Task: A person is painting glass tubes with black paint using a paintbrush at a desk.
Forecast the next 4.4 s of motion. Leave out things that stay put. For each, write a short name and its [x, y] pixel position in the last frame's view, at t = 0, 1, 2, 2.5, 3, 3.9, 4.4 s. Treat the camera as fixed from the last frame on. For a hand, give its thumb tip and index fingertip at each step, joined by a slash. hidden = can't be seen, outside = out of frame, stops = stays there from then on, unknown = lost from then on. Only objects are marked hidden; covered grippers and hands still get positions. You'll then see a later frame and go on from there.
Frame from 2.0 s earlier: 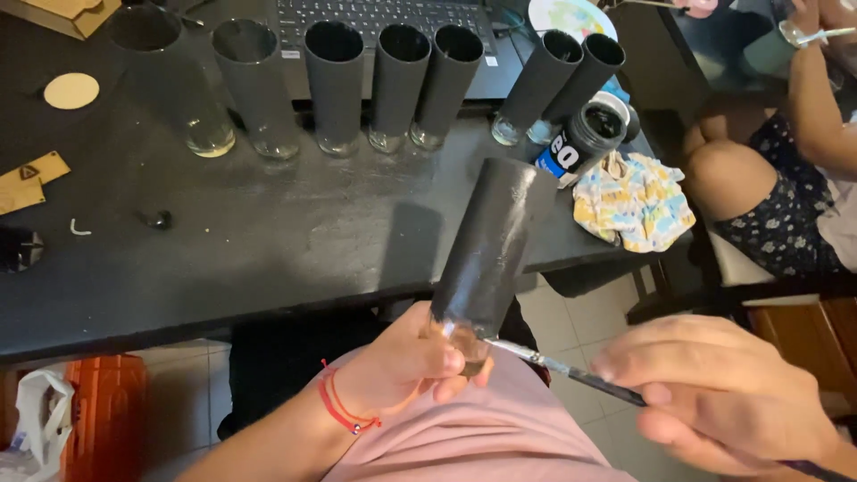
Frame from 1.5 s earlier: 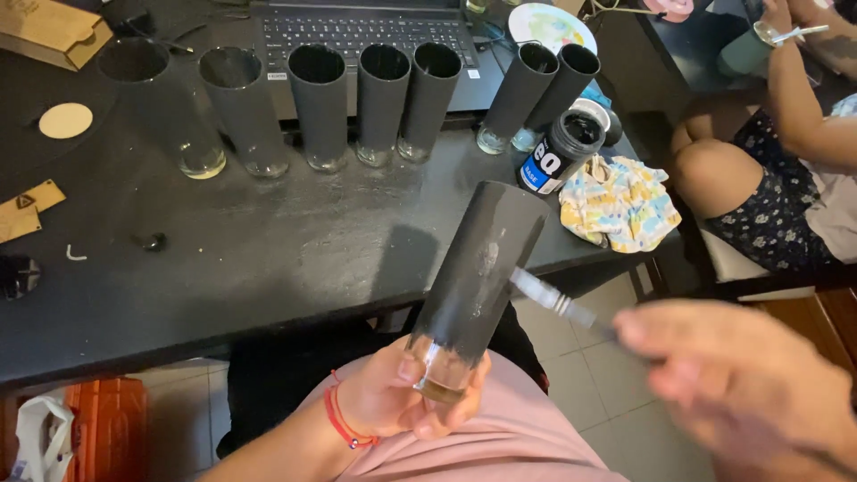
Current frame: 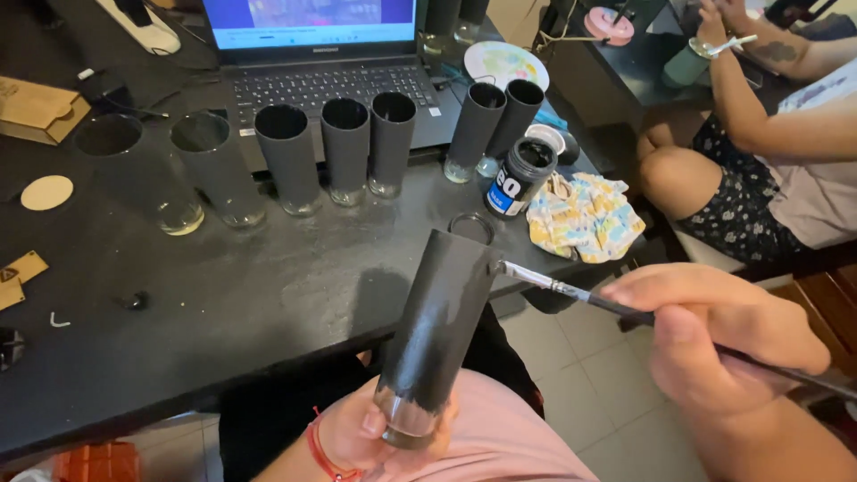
tall black-painted glass: [437, 336] [429, 353] hidden hidden hidden [433, 354] [423, 352]
black-handled paintbrush: [669, 328] [633, 328] [663, 340] [640, 341] [598, 402] [629, 113] [554, 135]
left hand: [381, 426]/[448, 424] [379, 437]/[405, 459] unknown
right hand: [663, 324]/[663, 340] [620, 342]/[632, 325] [674, 337]/[671, 334] [635, 364]/[647, 353] [601, 425]/[590, 375] [605, 108]/[618, 120] [528, 140]/[547, 151]

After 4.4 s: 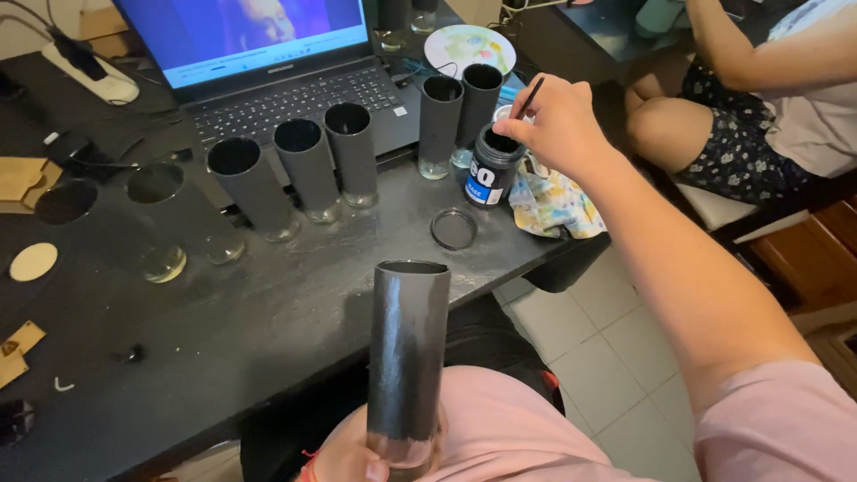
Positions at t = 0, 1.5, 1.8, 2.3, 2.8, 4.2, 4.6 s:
tall black-painted glass: [406, 368] [409, 336] [407, 325] [405, 328] [406, 342] [402, 346] [410, 343]
black-handled paintbrush: [520, 114] [637, 139] [602, 236] [567, 315] [546, 314] [582, 404] [581, 374]
left hand: [393, 464]/[388, 453] [398, 420]/[448, 403] [396, 413]/[441, 407] [391, 421]/[439, 411] [379, 446]/[438, 418] [384, 450]/[442, 418] [395, 444]/[442, 410]
right hand: [494, 124]/[516, 132] [674, 108]/[656, 134] [623, 224]/[621, 237] [557, 334]/[564, 304] [549, 330]/[557, 317] [575, 401]/[543, 372] [578, 369]/[543, 343]

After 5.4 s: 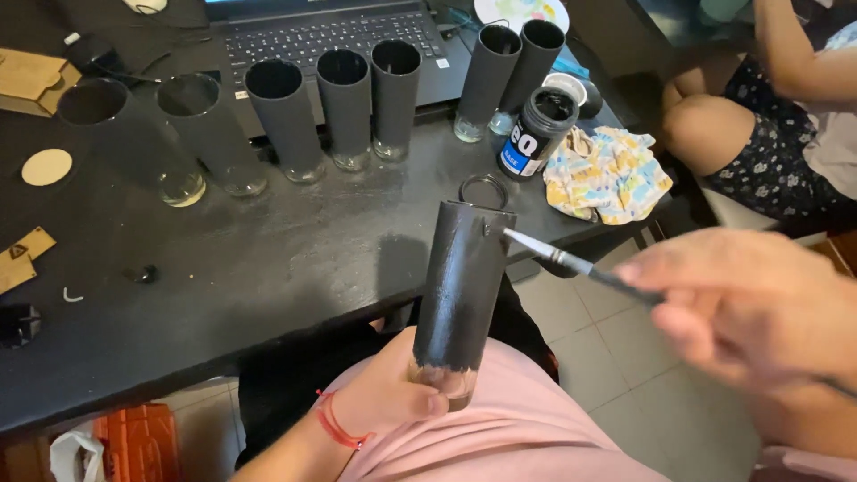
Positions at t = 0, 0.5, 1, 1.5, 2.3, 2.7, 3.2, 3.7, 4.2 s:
tall black-painted glass: [459, 304] [458, 298] [453, 287] [452, 283] [443, 262] [447, 262] [448, 265] [450, 266] [448, 258]
black-handled paintbrush: [663, 303] [653, 323] [630, 393] [612, 382] [615, 346] [589, 367] [622, 276] [608, 328] [632, 283]
left hand: [458, 402]/[442, 383] [450, 396]/[437, 377] [455, 381]/[421, 367] [444, 377]/[406, 362] [451, 357]/[425, 343] [454, 356]/[418, 347] [451, 355]/[417, 346] [450, 358]/[431, 347] [448, 345]/[404, 342]
right hand: [669, 323]/[669, 290] [657, 361]/[625, 320] [633, 388]/[602, 347] [627, 389]/[599, 343] [616, 363]/[636, 351] [615, 361]/[590, 339] [619, 281]/[602, 239] [619, 334]/[619, 311] [623, 303]/[631, 276]

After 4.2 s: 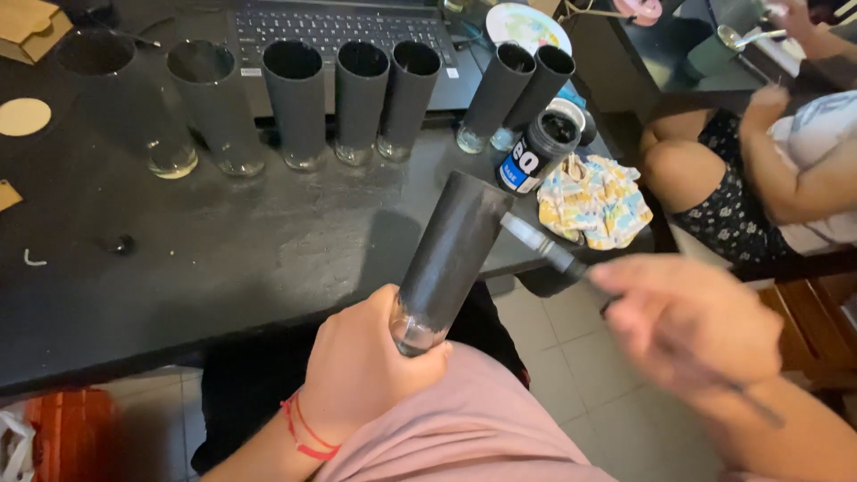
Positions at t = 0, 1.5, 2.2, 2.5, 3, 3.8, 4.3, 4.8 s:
black-handled paintbrush: [627, 305] [564, 345] [535, 361] [596, 329] [602, 315] [671, 326] [677, 333] [599, 344]
left hand: [440, 351]/[396, 343] [400, 325]/[365, 331] [396, 319]/[363, 325] [389, 316]/[357, 325] [396, 317]/[360, 323] [389, 318]/[358, 327] [390, 321]/[359, 330] [391, 310]/[357, 327]
right hand: [618, 323]/[626, 298] [569, 368]/[564, 339] [536, 362]/[533, 347] [572, 316]/[576, 322] [586, 298]/[597, 314] [631, 293]/[640, 306] [634, 303]/[641, 323] [597, 331]/[595, 344]

